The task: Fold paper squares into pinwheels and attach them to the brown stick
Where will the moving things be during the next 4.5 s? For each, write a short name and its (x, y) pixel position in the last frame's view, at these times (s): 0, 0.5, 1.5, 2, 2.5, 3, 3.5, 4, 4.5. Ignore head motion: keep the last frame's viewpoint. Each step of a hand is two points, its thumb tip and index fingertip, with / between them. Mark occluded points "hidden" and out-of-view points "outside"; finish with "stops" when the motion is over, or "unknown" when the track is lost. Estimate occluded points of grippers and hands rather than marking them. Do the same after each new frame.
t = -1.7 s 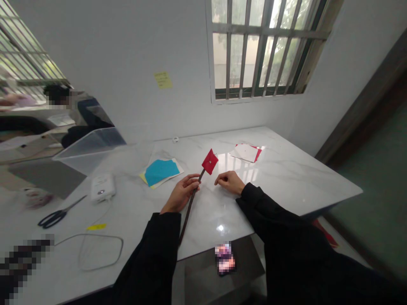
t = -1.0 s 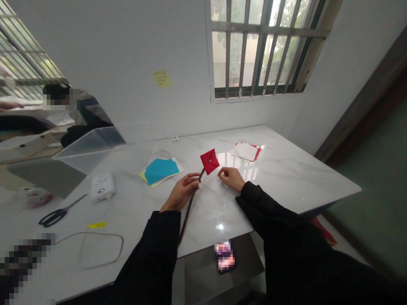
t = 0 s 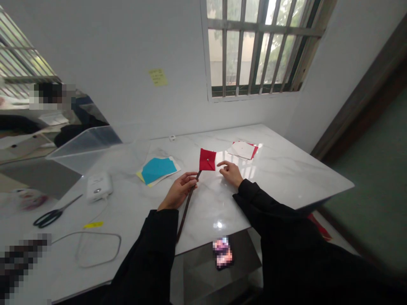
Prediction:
red paper pinwheel square: (207, 160) (207, 160) (208, 160) (208, 160) (207, 161) (207, 159) (207, 160) (191, 150) (185, 154)
brown stick: (187, 206) (187, 205) (186, 207) (186, 207) (187, 205) (186, 206) (187, 206) (188, 195) (201, 195)
small white-headed pin: (208, 160) (208, 159) (208, 160) (209, 159) (208, 160) (208, 159) (208, 160) (191, 150) (185, 153)
left hand: (197, 182)/(197, 174) (197, 181)/(197, 174) (198, 182)/(198, 174) (198, 182)/(198, 174) (198, 181)/(198, 174) (197, 181)/(198, 174) (198, 181)/(198, 174) (189, 175)/(188, 167) (192, 177)/(191, 170)
right hand: (222, 171)/(217, 167) (223, 170)/(219, 161) (220, 177)/(215, 177) (220, 175)/(214, 170) (222, 171)/(219, 163) (223, 171)/(219, 160) (222, 171)/(217, 163) (217, 173)/(214, 173) (190, 185)/(191, 194)

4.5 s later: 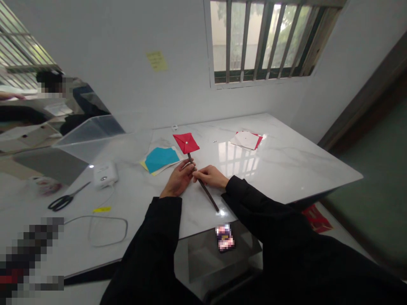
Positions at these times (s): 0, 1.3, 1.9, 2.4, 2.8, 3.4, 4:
red paper pinwheel square: (186, 143) (191, 158) (193, 158) (203, 152) stops
brown stick: (202, 184) (200, 205) (190, 209) (182, 206) (173, 177) stops
small white-headed pin: (186, 142) (190, 158) (194, 158) (204, 152) (204, 153) stops
left hand: (193, 166)/(193, 160) (188, 156)/(190, 153) (193, 160)/(192, 161) (180, 163)/(179, 160) unknown
right hand: (192, 173)/(193, 182) (198, 157)/(196, 162) (198, 158)/(201, 160) (208, 153)/(212, 155) (208, 152)/(212, 155) (207, 153)/(211, 157) (207, 154)/(210, 150)

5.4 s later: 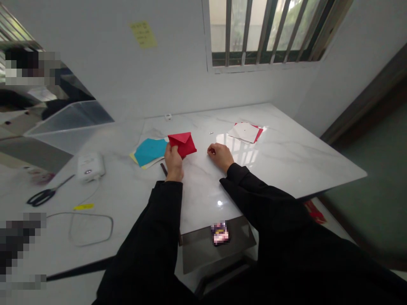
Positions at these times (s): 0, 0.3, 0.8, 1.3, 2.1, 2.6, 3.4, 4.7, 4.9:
red paper pinwheel square: (182, 145) (182, 142) (192, 144) (203, 149) (202, 153) (196, 147) (198, 148) (143, 150) (142, 150)
brown stick: (164, 170) (164, 170) (164, 170) (164, 170) (164, 170) (164, 170) (164, 170) (164, 170) (184, 215)
left hand: (177, 143)/(177, 140) (179, 143)/(178, 142) (191, 149)/(183, 143) (200, 152)/(194, 146) (190, 150)/(193, 146) (182, 148)/(179, 147) (184, 148)/(181, 143) (163, 153)/(160, 147) (158, 149)/(156, 143)
right hand: (210, 152)/(209, 153) (208, 150)/(207, 152) (206, 147)/(204, 148) (206, 151)/(209, 138) (210, 154)/(208, 150) (209, 152)/(211, 144) (212, 146)/(211, 141) (210, 150)/(206, 148) (210, 149)/(206, 148)

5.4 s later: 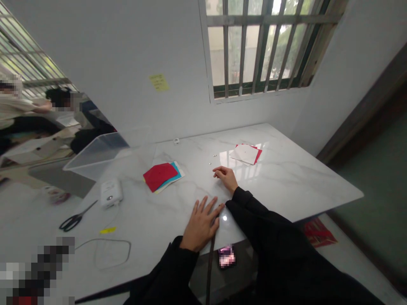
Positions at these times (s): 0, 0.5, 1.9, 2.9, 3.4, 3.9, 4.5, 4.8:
brown stick: (211, 256) (174, 238) (184, 177) stops
white paper square: (245, 153) (245, 153) (246, 152) (204, 182) (204, 186) (205, 180) (203, 186) (203, 188)
left hand: (218, 221)/(226, 206) (187, 197)/(189, 196) (189, 181)/(191, 182) unknown
right hand: (216, 172)/(213, 172) (217, 171)/(214, 170) (242, 161)/(243, 153) (214, 177)/(214, 170) (214, 173)/(216, 183) (215, 174)/(216, 179) (211, 179)/(215, 187) (208, 182)/(211, 188)

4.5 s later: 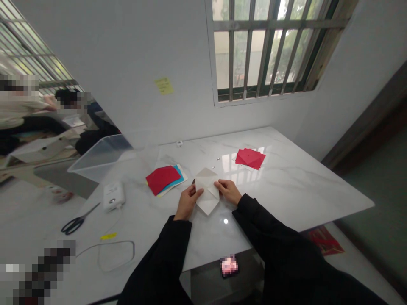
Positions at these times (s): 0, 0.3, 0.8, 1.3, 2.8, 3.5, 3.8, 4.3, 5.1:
left hand: (204, 189)/(203, 182) (204, 190)/(204, 184) (206, 190)/(206, 188) (207, 192)/(206, 188) (208, 192)/(207, 190) stops
right hand: (215, 183)/(219, 192) (212, 186)/(215, 192) (212, 186)/(221, 192) (212, 187)/(221, 192) (212, 188)/(220, 192) (211, 189)/(220, 193) (210, 192)/(213, 193) (210, 193)/(210, 191) (215, 182)/(217, 190)

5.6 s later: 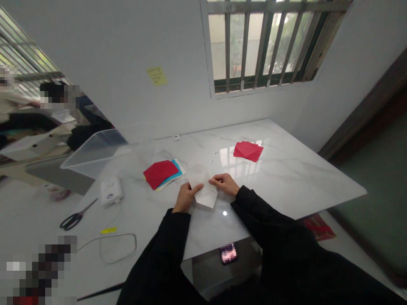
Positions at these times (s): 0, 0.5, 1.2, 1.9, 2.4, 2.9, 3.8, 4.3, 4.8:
white paper square: (203, 186) (202, 186) (205, 188) (207, 189) (211, 183) (211, 188) (214, 178) (211, 176) (208, 178)
left hand: (204, 184)/(203, 182) (201, 182)/(200, 180) (202, 183)/(202, 181) (208, 187)/(207, 185) (206, 183)/(204, 190) (203, 182)/(204, 185) (209, 188)/(207, 177) (208, 185)/(205, 185) (209, 184)/(197, 169)
right hand: (210, 180)/(211, 186) (208, 183)/(216, 191) (208, 185)/(215, 190) (208, 186)/(211, 187) (212, 176)/(213, 177) (210, 181)/(210, 182) (214, 173)/(214, 174) (211, 178)/(211, 179) (209, 181)/(209, 182)

